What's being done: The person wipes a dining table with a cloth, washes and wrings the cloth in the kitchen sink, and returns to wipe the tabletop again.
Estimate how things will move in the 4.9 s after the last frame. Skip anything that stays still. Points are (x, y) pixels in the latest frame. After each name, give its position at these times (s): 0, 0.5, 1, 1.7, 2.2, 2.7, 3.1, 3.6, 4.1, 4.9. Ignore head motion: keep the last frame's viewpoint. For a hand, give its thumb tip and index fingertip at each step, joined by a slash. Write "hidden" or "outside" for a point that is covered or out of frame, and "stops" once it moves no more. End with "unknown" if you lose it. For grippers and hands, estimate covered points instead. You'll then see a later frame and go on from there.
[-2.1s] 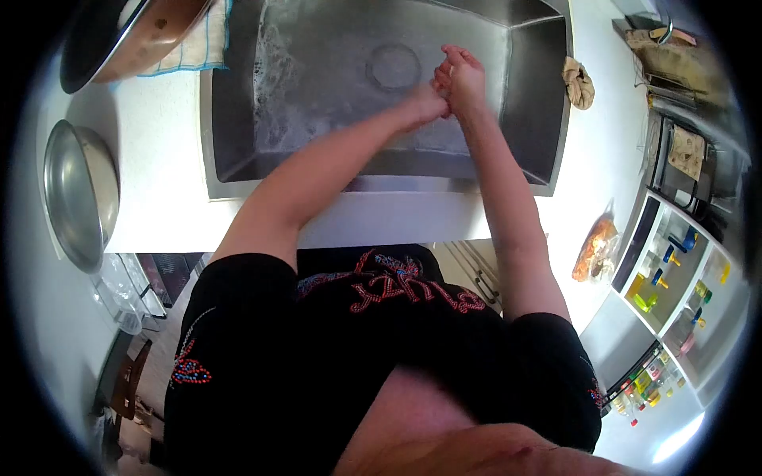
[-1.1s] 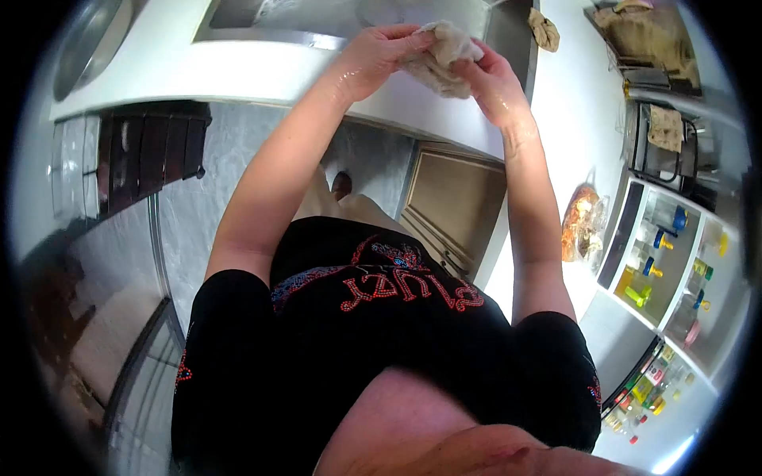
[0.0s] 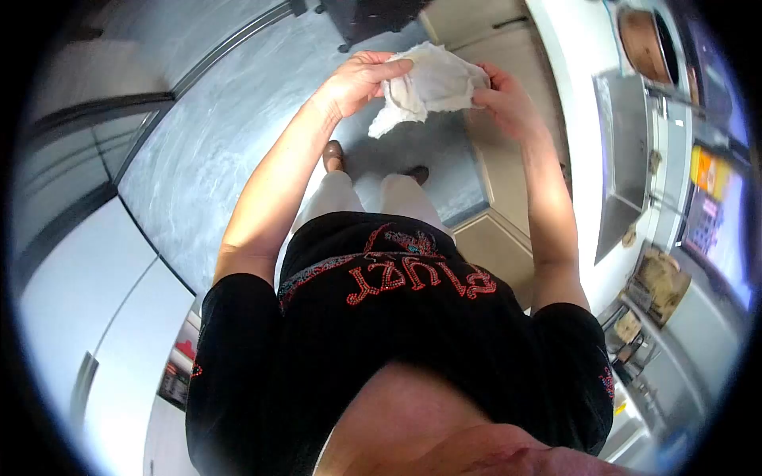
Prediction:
white cleaning cloth: (431, 83) (316, 51) (242, 38) (84, 64) (107, 14) hidden hidden hidden hidden hidden
left hand: (412, 67)/(418, 71) (284, 60)/(295, 41) (227, 51)/(232, 39) (71, 79)/(73, 71) (94, 27)/(96, 25) unknown
right hand: (473, 91)/(464, 75) (368, 41)/(347, 21) (260, 21)/(257, 18) (95, 52)/(103, 47) outside unknown

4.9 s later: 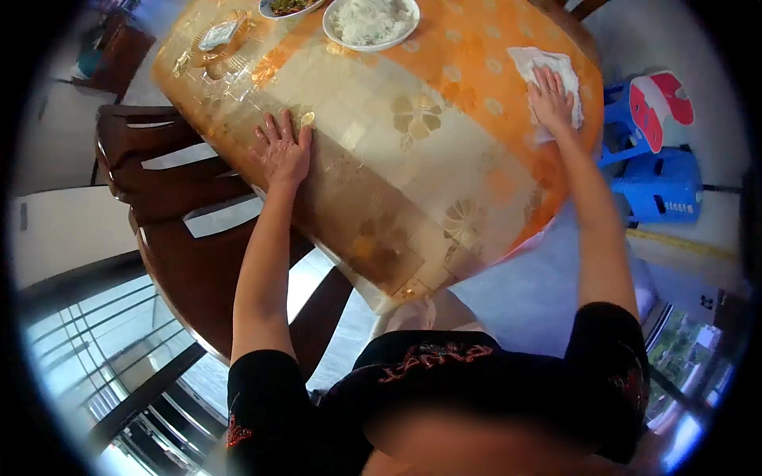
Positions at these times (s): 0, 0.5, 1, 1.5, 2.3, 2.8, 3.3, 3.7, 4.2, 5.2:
white cleaning cloth: (549, 87) (467, 81) outside (571, 56) (555, 13) (421, 109) (372, 112) (227, 111) (345, 216) (463, 80)
right hand: (533, 101)/(537, 79) (466, 114)/(447, 87) outside (543, 63)/(551, 46) (533, 9)/outside (415, 168)/(396, 142) (486, 74)/(479, 50) (481, 73)/(472, 49) (482, 74)/(475, 51) (473, 102)/(448, 91)

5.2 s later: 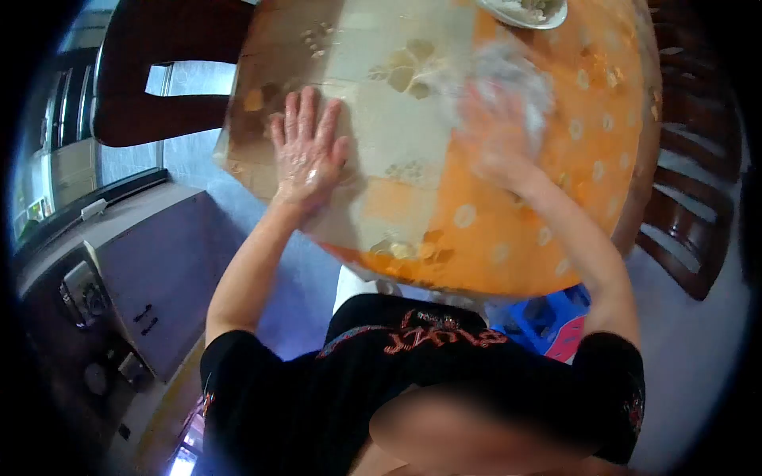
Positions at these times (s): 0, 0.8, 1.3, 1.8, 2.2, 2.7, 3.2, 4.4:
white cleaning cloth: (498, 95) (649, 106) (654, 82) (608, 44) outside hidden (622, 15) hidden
left hand: (342, 139)/(337, 101) (329, 136)/(327, 100) (556, 117)/(543, 88) (559, 116)/(544, 89) (568, 109)/(543, 84) (568, 110)/(540, 85) (564, 112)/(544, 84) (556, 65)/(540, 67)
right hand: (478, 120)/(472, 82) (627, 105)/(631, 83) (638, 102)/(639, 76) (611, 60)/(600, 44) outside outside (631, 24)/(617, 11) unknown

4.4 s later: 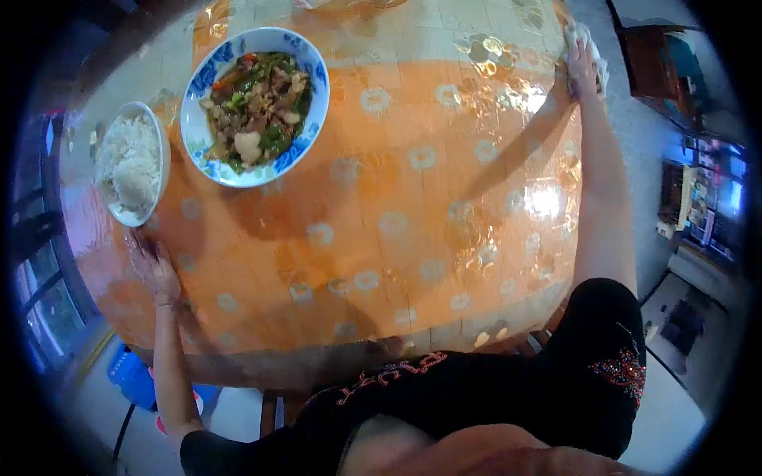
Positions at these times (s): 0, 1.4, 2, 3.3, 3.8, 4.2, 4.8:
white cleaning cloth: (586, 62) hidden (544, 267) outside outside outside (563, 15)

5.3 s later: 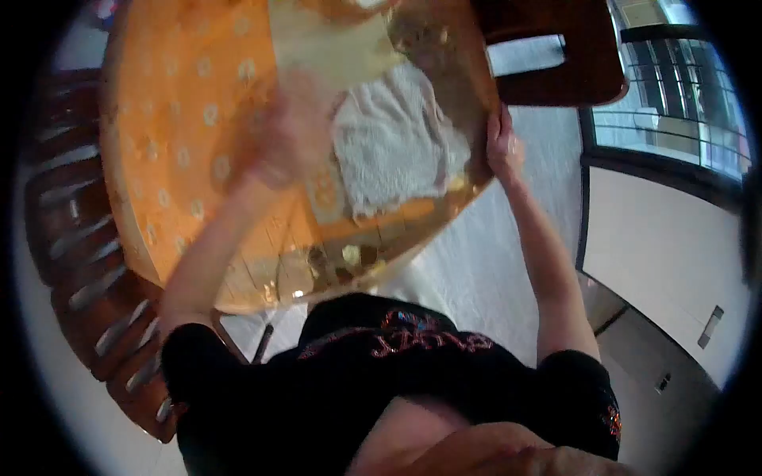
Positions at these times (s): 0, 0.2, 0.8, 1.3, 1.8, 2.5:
white cleaning cloth: (395, 140) (420, 104) (468, 121) (502, 135) (482, 171) hidden
left hand: (331, 127)/(334, 94) (443, 123)/(444, 81) (463, 10)/outside (504, 142)/(508, 125) (488, 158)/(482, 162) (556, 49)/(550, 51)
right hand: (493, 115)/(500, 106) (494, 115)/(502, 102) (490, 124)/(497, 109) (652, 161)/(648, 150) unknown

